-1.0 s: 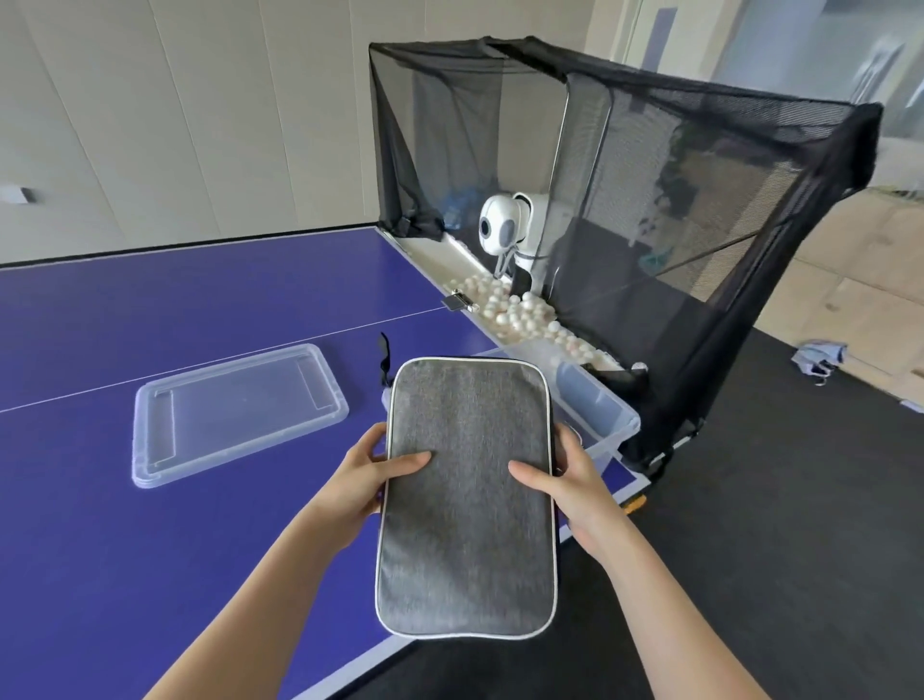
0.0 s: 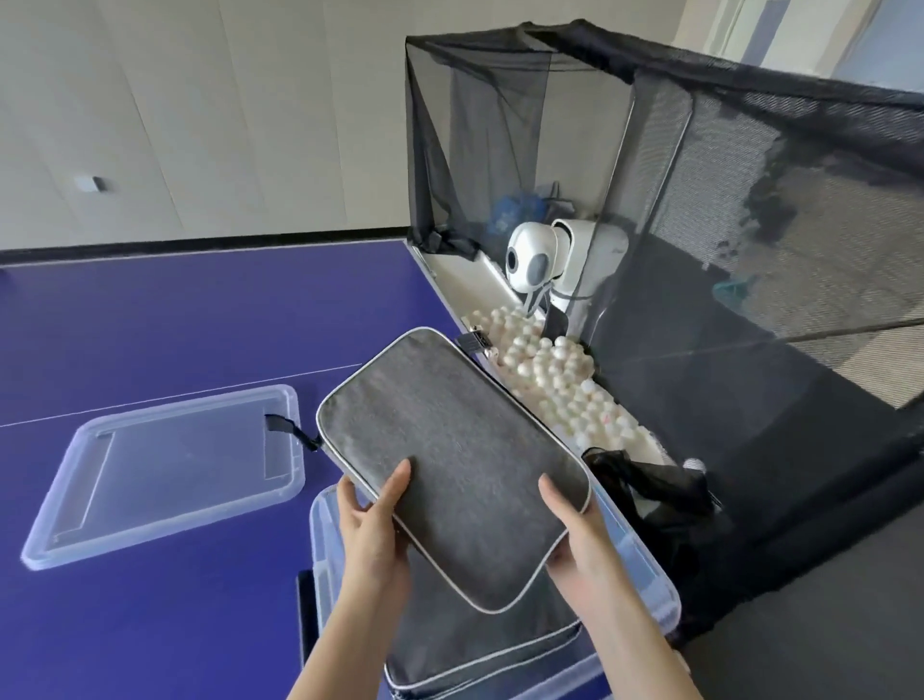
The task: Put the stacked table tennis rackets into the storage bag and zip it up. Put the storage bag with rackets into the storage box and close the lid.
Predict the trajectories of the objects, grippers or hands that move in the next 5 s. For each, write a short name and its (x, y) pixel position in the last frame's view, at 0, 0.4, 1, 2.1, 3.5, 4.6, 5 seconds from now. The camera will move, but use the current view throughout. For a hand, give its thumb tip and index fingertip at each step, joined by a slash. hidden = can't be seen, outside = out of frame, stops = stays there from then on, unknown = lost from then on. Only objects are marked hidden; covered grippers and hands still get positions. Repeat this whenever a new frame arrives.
gray racket bag with white piping: (453, 465) (489, 488) (478, 564) (470, 555) stops
clear plastic box lid: (170, 471) (170, 471) (170, 471) (170, 471) (188, 464) (280, 381) (459, 492)
left hand: (416, 467)/(392, 451) (363, 517)/(356, 518) (431, 600)/(380, 574) (407, 530)/(356, 498) (96, 494)/(44, 501) (176, 443)/(112, 419) (382, 573)/(300, 546)
right hand: (532, 488)/(533, 464) (570, 446)/(554, 432) (528, 513)/(533, 486) (503, 491)/(519, 445) (265, 449)/(306, 430) (377, 377)/(417, 346) (557, 479)/(582, 440)

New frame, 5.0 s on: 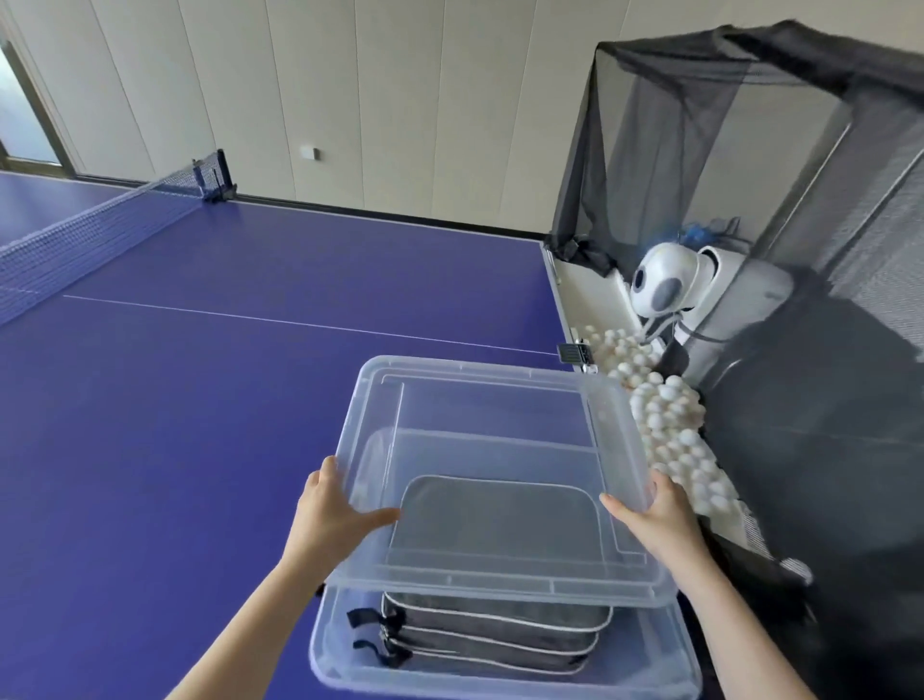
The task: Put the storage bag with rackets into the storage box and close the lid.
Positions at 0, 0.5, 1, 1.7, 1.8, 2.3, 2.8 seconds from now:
clear plastic box lid: (495, 473) (511, 547) (510, 555) stops
left hand: (400, 511)/(346, 461) (406, 581)/(356, 546) (400, 585)/(350, 542) (382, 576)/(341, 539) (387, 573)/(354, 553) (389, 581)/(338, 530) (392, 580)/(339, 528)
right hand: (600, 501)/(645, 475) (617, 573)/(663, 545) (613, 580)/(659, 549) (630, 583)/(682, 567) (629, 584)/(671, 572) (626, 588)/(673, 568) (626, 586)/(674, 566)

